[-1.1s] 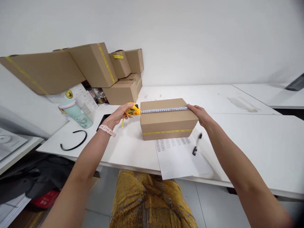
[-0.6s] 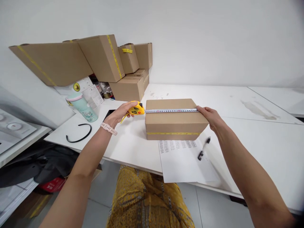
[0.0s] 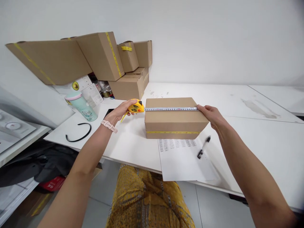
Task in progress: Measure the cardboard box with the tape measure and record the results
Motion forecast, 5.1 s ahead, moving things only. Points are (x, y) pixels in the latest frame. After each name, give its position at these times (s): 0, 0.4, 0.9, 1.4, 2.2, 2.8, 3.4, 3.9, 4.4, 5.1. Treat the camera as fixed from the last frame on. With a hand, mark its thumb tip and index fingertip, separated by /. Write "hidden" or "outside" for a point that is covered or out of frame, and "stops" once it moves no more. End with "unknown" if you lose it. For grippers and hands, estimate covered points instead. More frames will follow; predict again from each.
cardboard box with yellow tape: (175, 118) (175, 118) (175, 118) (175, 118) (173, 120) (179, 110) (178, 109) (178, 109) (178, 109) (178, 123)
yellow tape measure: (137, 108) (145, 136) (187, 152) (205, 158) (145, 147) (160, 141) (184, 170) (189, 172) (188, 171) (183, 185)
left hand: (139, 101)/(140, 106) (148, 139)/(153, 128) (196, 144)/(193, 145) (216, 151)/(204, 149) (151, 146)/(146, 139) (169, 144)/(162, 130) (195, 181)/(188, 160) (201, 187)/(190, 165) (197, 187)/(189, 164) (191, 210)/(185, 172)
right hand: (195, 106)/(202, 112) (205, 92)/(207, 100) (177, 94)/(179, 98) (173, 97)/(183, 101) (213, 114)/(201, 112) (198, 91)/(194, 96) (195, 95)/(188, 86) (194, 95)/(185, 90) (195, 95)/(186, 90) (190, 114)/(197, 106)

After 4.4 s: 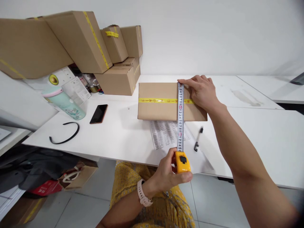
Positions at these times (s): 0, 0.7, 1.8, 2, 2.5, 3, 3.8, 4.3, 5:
cardboard box with yellow tape: (171, 102) (171, 117) (171, 102) stops
yellow tape measure: (182, 164) (178, 177) (170, 187) (159, 175) (140, 140) stops
black and clear pen: (199, 139) (199, 139) (199, 139) (199, 139) (204, 139) (200, 151) (189, 142) stops
left hand: (192, 179)/(183, 157) (186, 200)/(180, 164) (179, 213)/(168, 160) (168, 193)/(157, 153) (141, 144)/(144, 133) (175, 178)/(174, 155) (171, 170)/(172, 156) stops
right hand: (188, 86)/(178, 81) (184, 106)/(190, 97) (213, 156)/(198, 145) (196, 146)/(191, 144) (203, 137)/(201, 132) (200, 140)/(191, 148) (169, 142)/(175, 147) stops

